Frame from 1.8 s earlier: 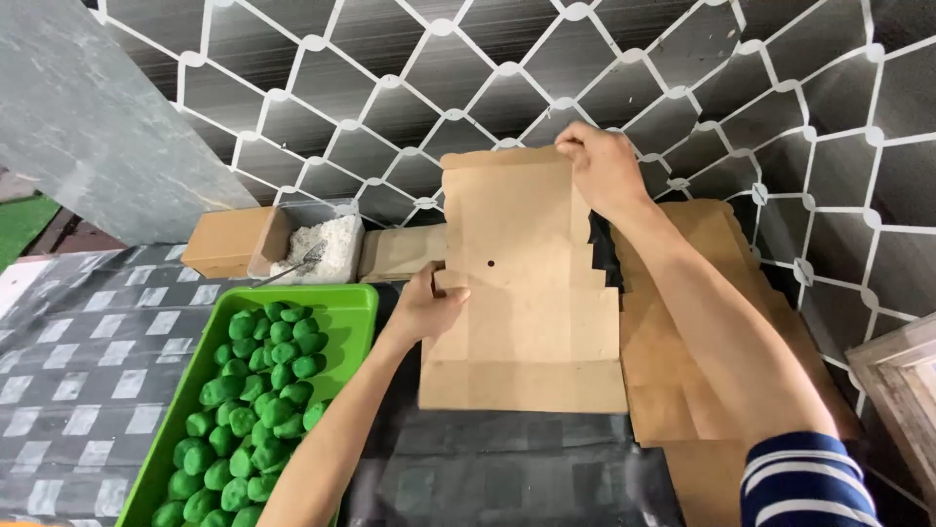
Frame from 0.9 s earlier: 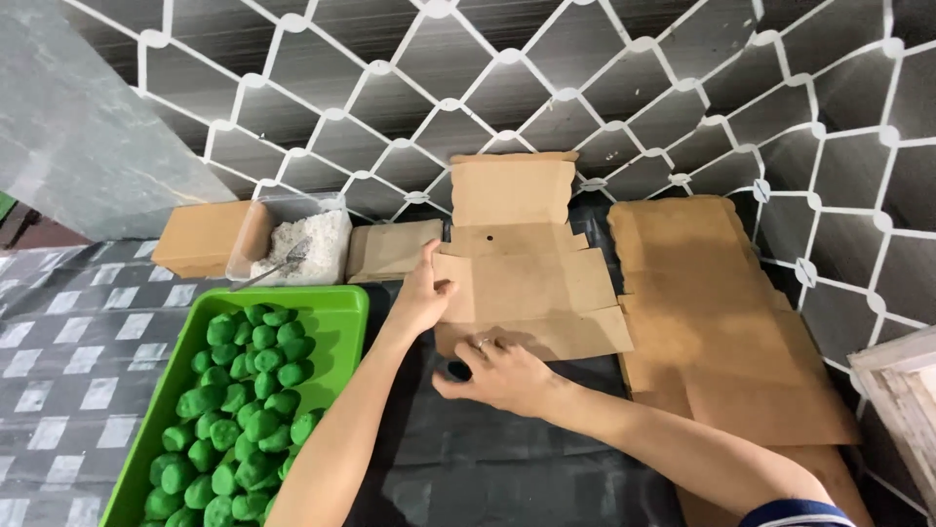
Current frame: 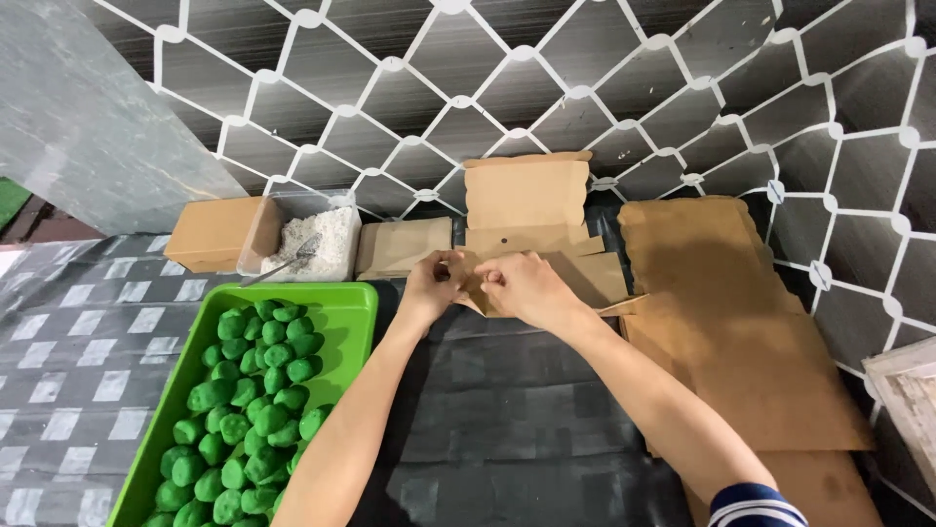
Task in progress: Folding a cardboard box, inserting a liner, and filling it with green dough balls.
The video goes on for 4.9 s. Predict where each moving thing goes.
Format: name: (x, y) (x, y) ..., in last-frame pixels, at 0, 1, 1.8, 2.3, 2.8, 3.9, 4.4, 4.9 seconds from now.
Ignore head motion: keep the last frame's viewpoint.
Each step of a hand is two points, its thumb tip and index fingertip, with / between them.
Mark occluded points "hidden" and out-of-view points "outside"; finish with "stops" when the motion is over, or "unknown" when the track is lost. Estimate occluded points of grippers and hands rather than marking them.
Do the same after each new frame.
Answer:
left hand: (461, 268)/(464, 260) (488, 288)/(475, 251) stops
right hand: (487, 289)/(483, 290) (487, 291)/(483, 257) (490, 289)/(493, 262) (489, 288)/(490, 265) (490, 286)/(494, 263) (486, 286)/(485, 276) stops

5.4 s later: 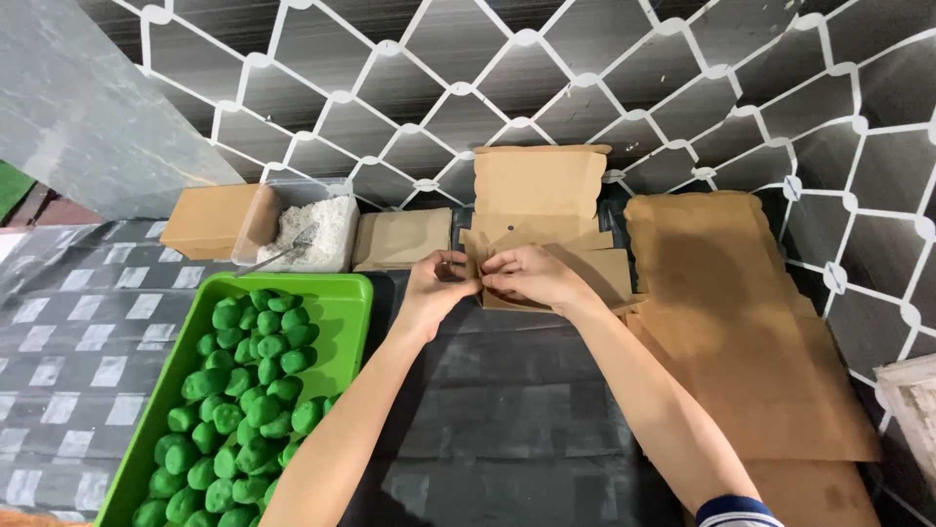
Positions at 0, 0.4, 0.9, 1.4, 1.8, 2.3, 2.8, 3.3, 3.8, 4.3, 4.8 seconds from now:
brown cardboard box with scalloped lid: (541, 236) (542, 236) (539, 236) (538, 233) (537, 235) (536, 228) (529, 229) (511, 225) (505, 223) stops
left hand: (482, 284)/(467, 262) (480, 281)/(469, 259) (475, 281)/(464, 264) (474, 277)/(474, 264) (473, 285)/(468, 265) (565, 273)/(547, 252) (580, 288)/(579, 263) (549, 266)/(546, 251) (557, 266)/(546, 250) (564, 270)/(559, 258) (557, 274)/(560, 252)
right hand: (486, 282)/(482, 271) (482, 283)/(483, 273) (484, 279)/(480, 277) (478, 279)/(481, 277) (564, 230)/(558, 221) (618, 249)/(619, 241) (615, 257)/(606, 246) (583, 272)/(567, 252) (576, 271)/(563, 250) (559, 275)/(569, 243) (564, 271)/(567, 238)

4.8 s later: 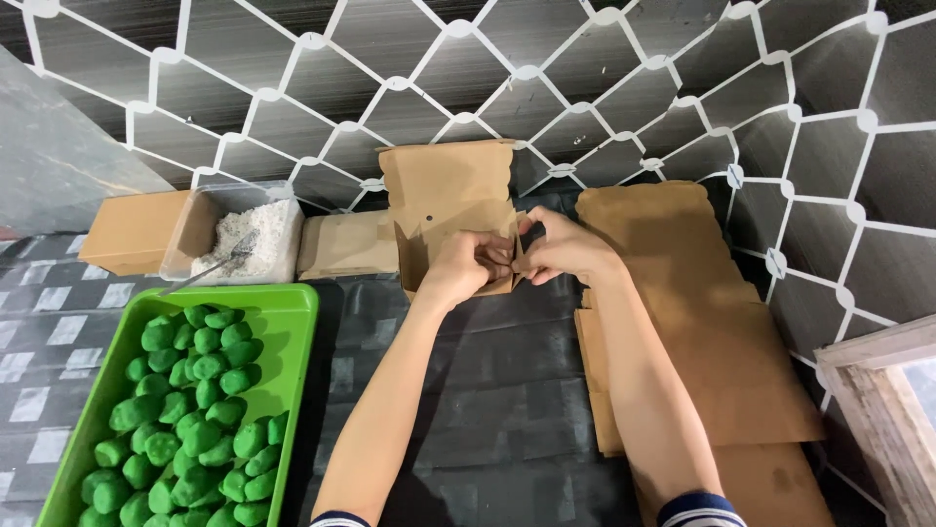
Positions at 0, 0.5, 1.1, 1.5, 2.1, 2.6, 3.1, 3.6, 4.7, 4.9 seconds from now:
brown cardboard box with scalloped lid: (450, 224) (452, 223) (453, 222) (465, 233) (468, 246) (459, 259) (457, 268) (454, 272) stops
left hand: (511, 273)/(513, 250) (508, 272)/(505, 255) (495, 260)/(493, 256) (520, 296)/(523, 274) (507, 327)/(531, 291) (533, 306)/(526, 281) (533, 313)/(511, 285) (536, 303)/(496, 261) (502, 280)/(510, 269) (497, 285)/(503, 281)
right hand: (516, 271)/(519, 236) (519, 265)/(515, 240) (518, 259)/(509, 250) (537, 239)/(533, 215) (533, 237)/(519, 216) (518, 242)/(515, 216) (511, 240)/(512, 231) (506, 244)/(501, 240) (513, 283)/(514, 266) (500, 294)/(493, 275)

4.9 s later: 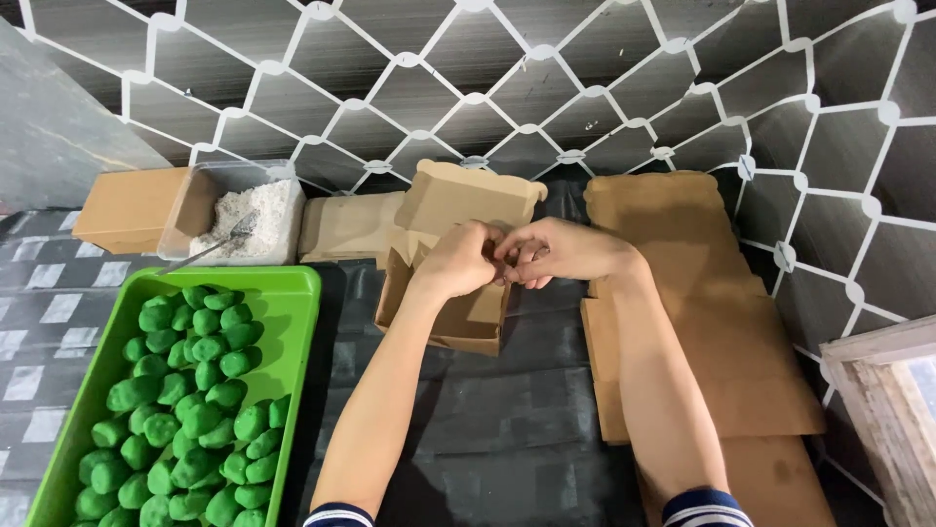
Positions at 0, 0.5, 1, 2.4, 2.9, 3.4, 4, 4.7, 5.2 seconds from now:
brown cardboard box with scalloped lid: (455, 259) (448, 269) (446, 257) (443, 255) (442, 255) (441, 253) (439, 248) (442, 250) (450, 246)
left hand: (502, 272)/(508, 268) (492, 266)/(494, 255) (493, 267)/(490, 255) (484, 251)/(489, 255) (492, 254)/(491, 248) (492, 268)/(496, 260) (483, 247)/(492, 252) stops
right hand: (506, 281)/(498, 262) (503, 278)/(501, 269) (526, 253)/(509, 236) (494, 260)/(499, 243) (490, 258)/(496, 243) (491, 259)/(500, 240) (492, 247)/(497, 232) (499, 248)/(500, 231) (502, 247)/(507, 227)

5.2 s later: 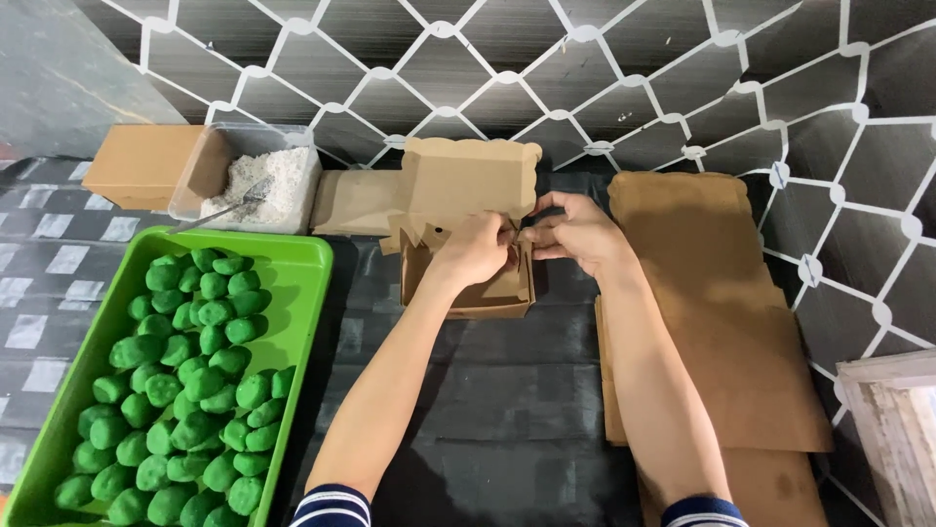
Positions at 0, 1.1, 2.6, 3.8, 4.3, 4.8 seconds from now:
brown cardboard box with scalloped lid: (468, 230) (474, 230) (484, 238) (514, 226) (519, 227) (523, 220)
left hand: (510, 236)/(510, 242) (524, 246)/(525, 245) (458, 217)/(450, 223) (440, 220)/(435, 201) (457, 235)/(456, 212) (471, 257)/(450, 216)
right hand: (521, 236)/(528, 216) (533, 241)/(530, 232) (543, 230)/(546, 216) (431, 292)/(439, 251) (442, 263)/(459, 243) (476, 238)/(461, 211)

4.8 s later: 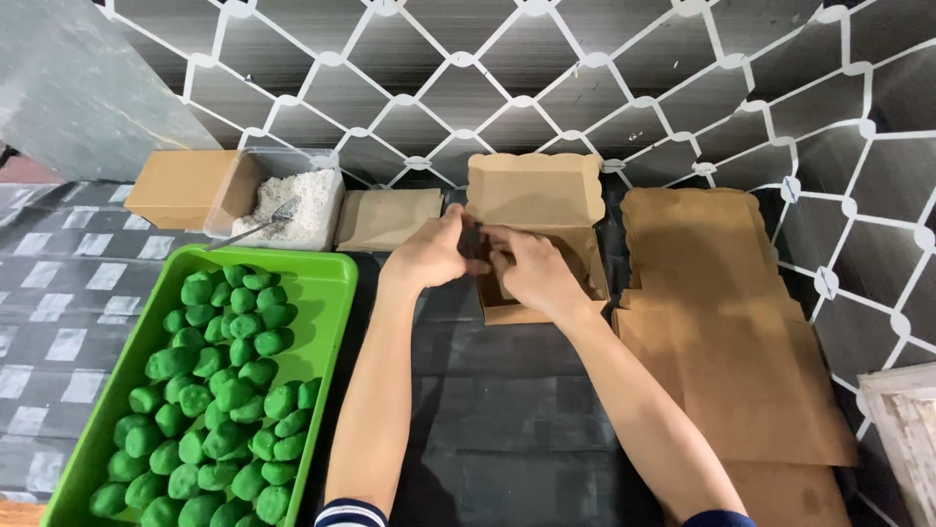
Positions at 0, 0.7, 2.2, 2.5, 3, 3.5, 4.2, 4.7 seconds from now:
left hand: (489, 271)/(468, 232) (471, 272)/(469, 243) (475, 252)/(459, 229) (478, 257)/(464, 233) stops
right hand: (493, 253)/(479, 227) (492, 251)/(486, 233) (486, 262)/(479, 256) (487, 257)/(478, 252) (486, 260)/(477, 256) (499, 262)/(483, 252) (492, 255)/(495, 248) (492, 248)/(485, 250)

